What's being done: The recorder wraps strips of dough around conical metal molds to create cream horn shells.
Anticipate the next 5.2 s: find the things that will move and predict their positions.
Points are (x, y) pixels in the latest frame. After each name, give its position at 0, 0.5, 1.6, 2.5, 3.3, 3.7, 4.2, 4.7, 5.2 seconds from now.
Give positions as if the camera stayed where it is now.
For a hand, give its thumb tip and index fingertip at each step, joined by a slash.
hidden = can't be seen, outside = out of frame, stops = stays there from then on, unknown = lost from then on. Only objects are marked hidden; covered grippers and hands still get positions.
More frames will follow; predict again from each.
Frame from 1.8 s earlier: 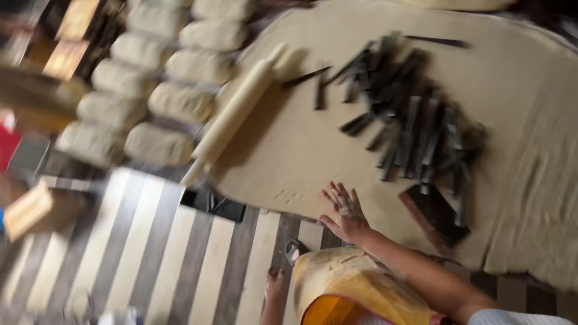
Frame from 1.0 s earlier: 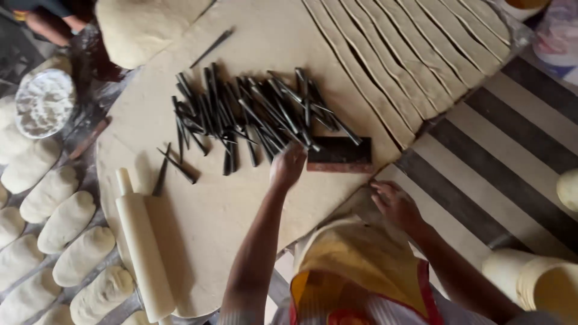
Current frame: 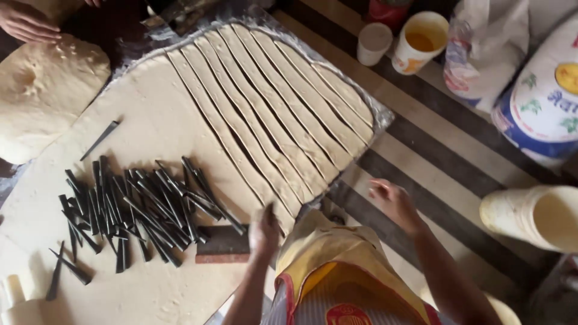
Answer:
dark conical metal mold: (269, 208) (310, 157) (359, 127) (359, 122) (361, 130) (355, 128) (344, 130) (345, 122) (338, 121)
short dough strip: (345, 92) (354, 92) (361, 116) (365, 111) (358, 112) (357, 110) (354, 108) stops
left hand: (273, 215)/(273, 203) (315, 172)/(308, 167) (363, 139)/(354, 138) (362, 135)/(355, 135) (361, 139)/(359, 134) (362, 136)/(351, 130) (347, 145)/(339, 139) (341, 139)/(354, 142) (316, 139)/(326, 136)
right hand: (373, 190)/(372, 182) (360, 105)/(357, 102) (357, 105)/(351, 107) (357, 102)/(352, 107) (354, 105)/(350, 107) (352, 103)/(346, 107) (352, 102)/(343, 104) (349, 98)/(342, 103) (349, 98)/(342, 99)

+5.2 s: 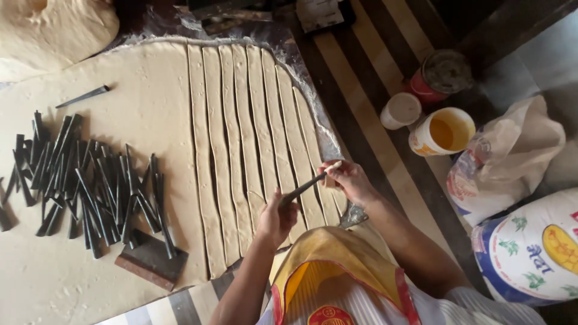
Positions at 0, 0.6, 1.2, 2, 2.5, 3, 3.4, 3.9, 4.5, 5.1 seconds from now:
dark conical metal mold: (310, 184) (311, 185) (316, 181) (316, 182) (320, 182) (318, 174) (316, 173) (317, 170) (315, 173) (292, 166)
short dough strip: (332, 174) (329, 174) (328, 174) (325, 178) (324, 178) (321, 171) (318, 170) (318, 168) (317, 170) (293, 164)
left hand: (280, 192)/(291, 193) (285, 198)/(294, 196) (282, 193)/(294, 195) (289, 197)/(291, 191) (289, 197)/(290, 193) (290, 193)/(290, 194) (294, 197)/(296, 194) (297, 197)/(293, 193) (304, 198)/(293, 189) (291, 187)/(278, 179)
right hand: (330, 169)/(325, 164) (327, 174)/(320, 170) (326, 178)/(321, 172) (314, 186)/(309, 177) (309, 189)/(305, 180) (308, 187)/(304, 180) (308, 189)/(305, 181) (307, 190)/(304, 181) (306, 193)/(303, 182) (319, 154)/(318, 152)

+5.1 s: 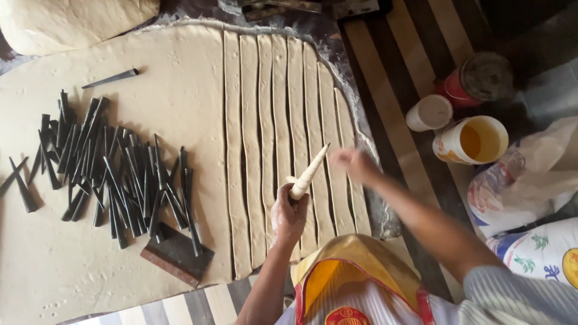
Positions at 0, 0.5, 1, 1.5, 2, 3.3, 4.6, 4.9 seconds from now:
dark conical metal mold: (309, 173) (305, 161) (332, 162) (325, 174) (326, 181) (351, 188) (352, 184) (351, 182)
short dough strip: (310, 172) (306, 160) (332, 161) (325, 172) (327, 177) (357, 182) (357, 177) (355, 175)
long dough strip: (349, 144) (354, 139) (361, 195) (363, 199) (355, 198) (353, 209) (348, 200) (349, 196)
left hand: (306, 196)/(293, 186) (298, 181)/(289, 175) (326, 188)/(326, 182) (327, 201)/(323, 195) (327, 206)/(322, 203) (330, 209)/(321, 202) (319, 207)/(324, 207) (321, 207)/(324, 206)
right hand: (336, 160)/(334, 157) (348, 103)/(352, 103) (339, 197)/(335, 188) (332, 200)/(332, 196) (331, 203)/(328, 201) (338, 200)/(334, 198) (336, 208)/(329, 197) (335, 206)/(330, 199)

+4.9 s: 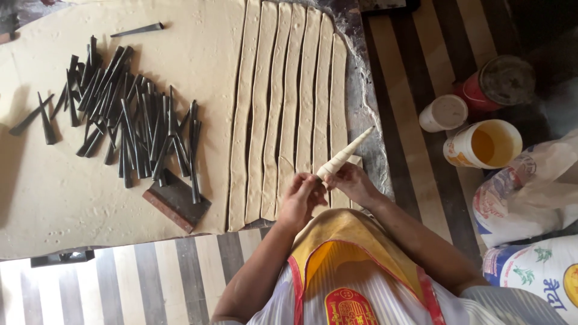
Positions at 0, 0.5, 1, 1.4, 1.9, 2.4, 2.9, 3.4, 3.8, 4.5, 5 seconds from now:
dark conical metal mold: (343, 156) (354, 155) (369, 151) (386, 179) (332, 151) (358, 100) (348, 14) outside stops
dark conical metal mold: (194, 181) (194, 181) (194, 181) (194, 181) (194, 181) (194, 181) (194, 181) (194, 181) (194, 181) (194, 181) (160, 152)
short dough strip: (349, 151) (360, 149) (375, 144) (389, 174) (334, 147) (361, 99) (350, 13) outside stops
long dough strip: (340, 168) (345, 167) (337, 173) (351, 175) (345, 175) (346, 185) (346, 195) (346, 195) (346, 195) (327, 170) (361, 141)
left hand: (313, 179)/(316, 179) (320, 182)/(315, 179) (320, 179)/(319, 180) (354, 188)/(339, 167) (310, 169)/(300, 165) (336, 141)/(328, 126) (333, 54)/(332, 37) (352, 80)/(344, 56) (347, 169)/(345, 156) (297, 207)/(294, 203) (190, 160)/(185, 156)
right hand: (327, 179)/(323, 173) (328, 180)/(324, 174) (336, 179)/(331, 175) (339, 204)/(333, 194) (341, 188)/(334, 186) (330, 155)/(323, 153) (363, 140)/(365, 128) (418, 177)/(415, 169) (443, 149)/(443, 146) (331, 170)/(332, 167) (369, 128)/(361, 127)

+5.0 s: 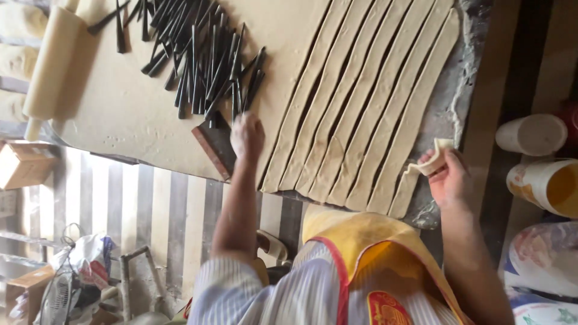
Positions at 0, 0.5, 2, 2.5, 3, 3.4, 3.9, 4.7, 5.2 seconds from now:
dark conical metal mold: (237, 107) (248, 120) (380, 190) (378, 179) (383, 182) (385, 177) (397, 173) (405, 176) (407, 182)
long dough strip: (431, 161) (414, 173) (401, 181) (400, 170) (400, 171) (404, 168) (411, 174) (418, 176) (419, 182)
left hand: (258, 121)/(255, 116) (248, 131)/(247, 126) (363, 202)/(370, 197) (365, 194)/(370, 187) (365, 188)/(369, 176) (355, 177)/(366, 183) (357, 159)/(366, 166) (367, 169)/(372, 165) (371, 171)/(379, 169)
right hand: (446, 152)/(438, 147) (428, 170)/(422, 165) (409, 174)/(399, 170) (403, 173)/(393, 167) (399, 176)/(389, 168) (400, 174)/(392, 166) (403, 174)/(402, 162) (399, 178)/(400, 167) (399, 185)/(400, 172)

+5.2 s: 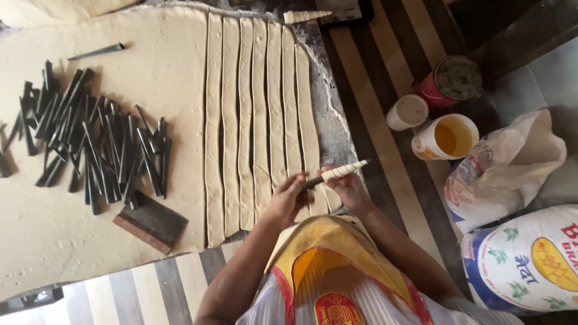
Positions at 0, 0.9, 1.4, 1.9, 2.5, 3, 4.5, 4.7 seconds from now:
dark conical metal mold: (331, 175) (337, 176) (340, 171) (337, 166) (334, 155) (337, 154) (331, 159) (301, 146)
long dough strip: (341, 172) (342, 175) (342, 170) (338, 165) (335, 154) (338, 153) (329, 161) (301, 146)
left hand: (301, 181)/(307, 176) (302, 181)/(306, 181) (302, 179)/(304, 181) (301, 181)/(302, 180) (306, 182)/(303, 182) (312, 182)/(304, 178) (338, 171)/(328, 163) (315, 160)/(305, 159)
right hand: (329, 181)/(324, 171) (324, 186)/(322, 173) (322, 182)/(318, 172) (320, 181)/(316, 179) (319, 177)/(317, 175) (321, 176)/(317, 171) (334, 187)/(324, 170) (328, 169)/(320, 150)

